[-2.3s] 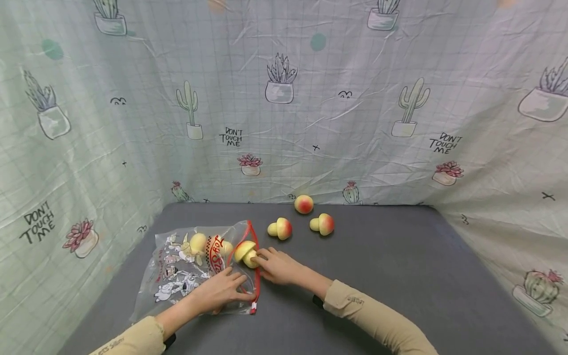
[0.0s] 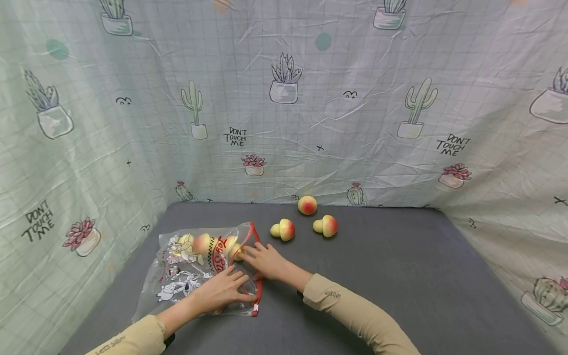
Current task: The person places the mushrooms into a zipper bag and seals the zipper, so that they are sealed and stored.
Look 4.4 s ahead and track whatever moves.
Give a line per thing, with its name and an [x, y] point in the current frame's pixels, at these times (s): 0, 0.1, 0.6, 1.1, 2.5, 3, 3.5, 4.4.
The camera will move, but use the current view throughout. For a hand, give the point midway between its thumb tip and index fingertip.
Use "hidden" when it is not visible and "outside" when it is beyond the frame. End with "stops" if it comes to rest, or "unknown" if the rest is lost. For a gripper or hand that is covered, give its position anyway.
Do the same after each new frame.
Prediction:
right hand: [242, 268] [243, 267] [244, 266] [245, 266] [252, 267] [266, 267] [281, 268] [305, 251]

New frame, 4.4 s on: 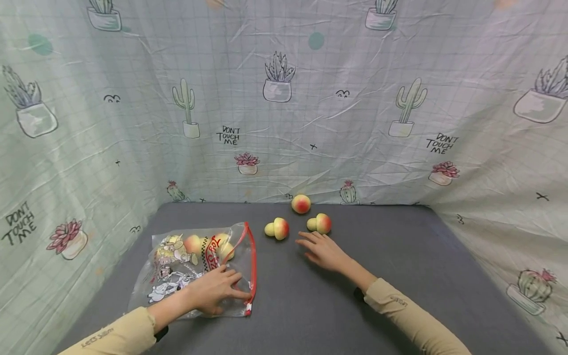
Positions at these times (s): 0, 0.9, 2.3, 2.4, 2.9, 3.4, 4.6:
yellow and red toy mushroom: [320, 224] [319, 224] [317, 225] [317, 225] [317, 226] [317, 228] [313, 236]
right hand: [299, 249] [313, 222] [306, 221] [307, 222] [308, 226] [308, 229] [305, 240]

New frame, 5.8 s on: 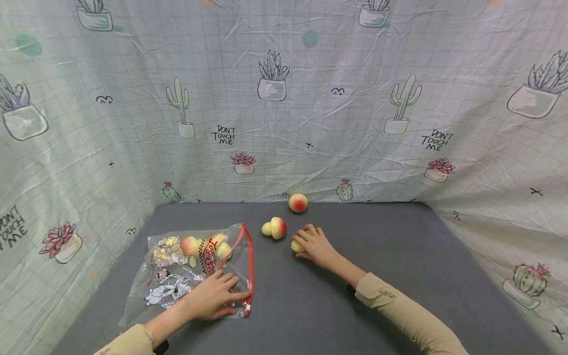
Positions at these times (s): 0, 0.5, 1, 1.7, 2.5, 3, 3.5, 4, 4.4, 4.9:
yellow and red toy mushroom: [301, 244] [292, 249] [281, 253] [259, 256] [250, 259] [246, 260] stops
right hand: [292, 249] [284, 256] [273, 260] [259, 257] [252, 259] [249, 261] [245, 260] [248, 260] [252, 266] [252, 269]

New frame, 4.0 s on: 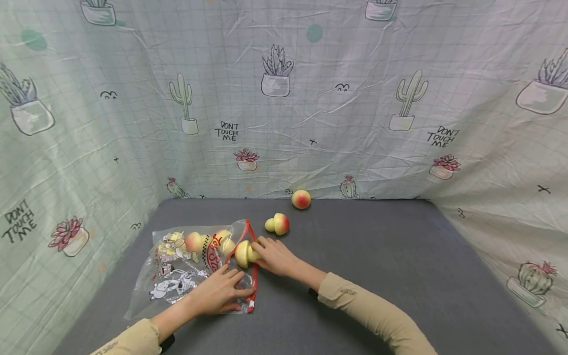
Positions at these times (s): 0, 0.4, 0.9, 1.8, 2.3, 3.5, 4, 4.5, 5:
yellow and red toy mushroom: [247, 254] [247, 255] [246, 256] [240, 255] [240, 255] [228, 257] [222, 255] stops
right hand: [251, 256] [255, 262] [255, 265] [251, 267] [251, 267] [241, 267] [237, 270] stops

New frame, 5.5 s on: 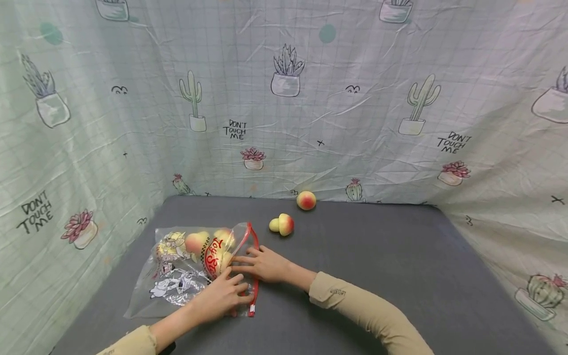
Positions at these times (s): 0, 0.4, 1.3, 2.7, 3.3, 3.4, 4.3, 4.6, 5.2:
right hand: [238, 272] [236, 271] [244, 267] [300, 219] [305, 204] [305, 202] [302, 204] stops

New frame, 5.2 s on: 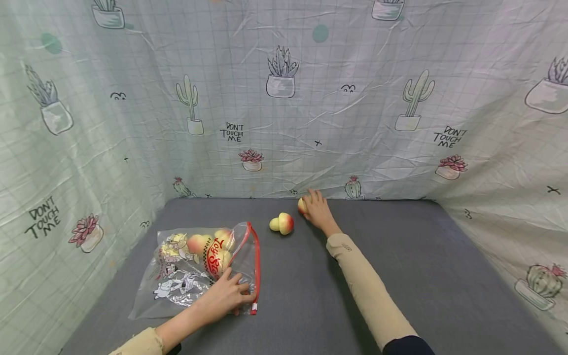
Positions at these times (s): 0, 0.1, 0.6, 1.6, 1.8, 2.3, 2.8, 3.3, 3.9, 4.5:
yellow and red toy mushroom: [306, 205] [305, 206] [305, 207] [306, 211] [307, 211] [310, 214] [313, 217] [313, 222] [308, 228] [299, 239]
right hand: [302, 207] [302, 208] [300, 211] [307, 212] [308, 212] [311, 215] [314, 218] [314, 222] [311, 229] [302, 240]

